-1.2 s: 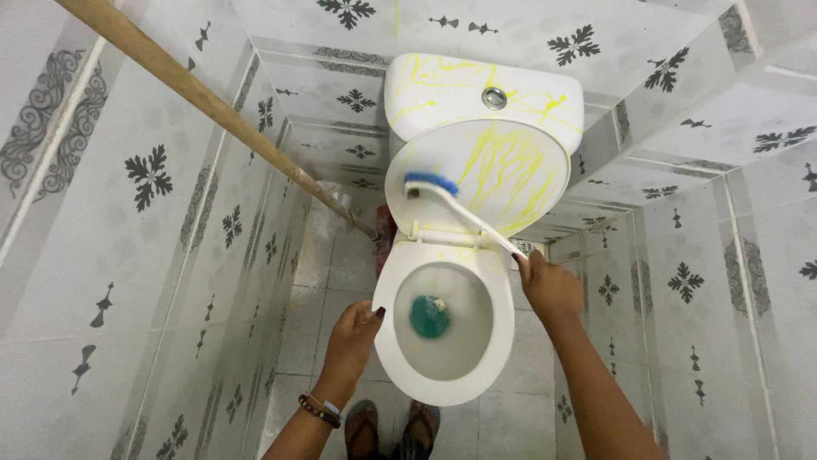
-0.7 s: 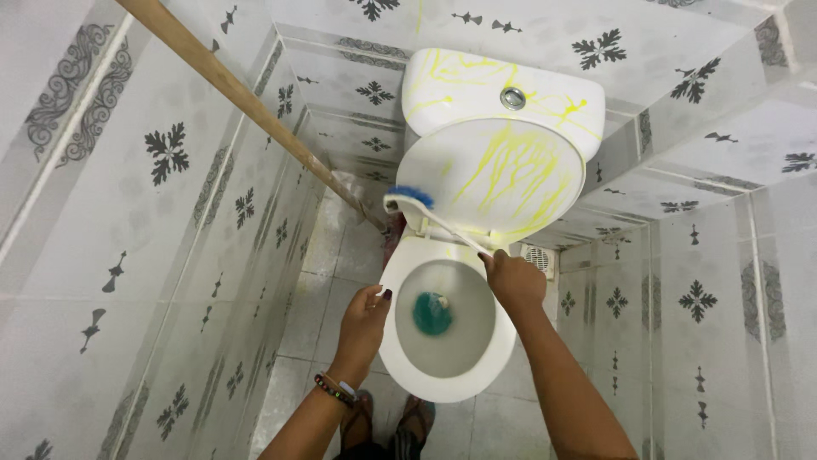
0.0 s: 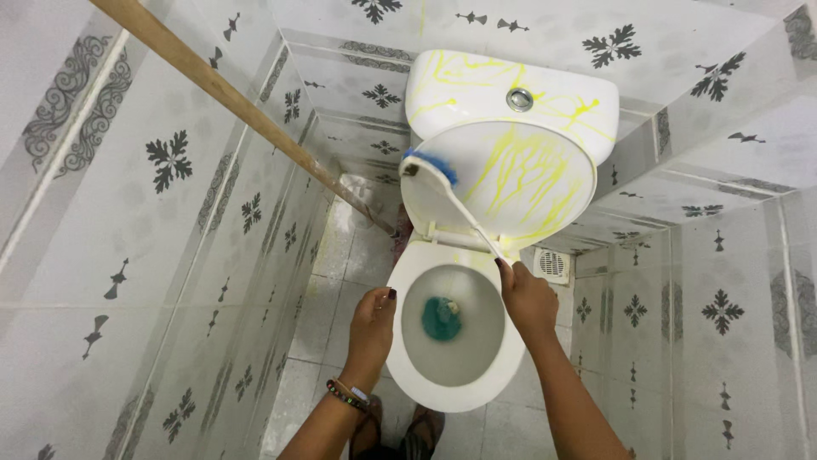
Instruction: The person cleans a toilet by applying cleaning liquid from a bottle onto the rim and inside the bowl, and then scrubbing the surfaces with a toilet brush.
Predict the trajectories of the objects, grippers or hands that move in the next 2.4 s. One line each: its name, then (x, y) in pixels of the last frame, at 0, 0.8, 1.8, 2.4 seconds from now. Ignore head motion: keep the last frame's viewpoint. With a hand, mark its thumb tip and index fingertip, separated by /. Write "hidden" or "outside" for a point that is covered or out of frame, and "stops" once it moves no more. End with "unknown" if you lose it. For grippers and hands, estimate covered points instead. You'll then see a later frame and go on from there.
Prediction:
white toilet brush with blue bristles: (462, 210) (489, 245) (508, 207) (525, 198)
left hand: (392, 295)/(397, 295) (368, 300)/(374, 299) (395, 291)/(398, 288) (401, 286)/(404, 285)
right hand: (500, 270)/(513, 288) (534, 269)/(551, 287) (552, 262)/(565, 281) (570, 251)/(583, 271)

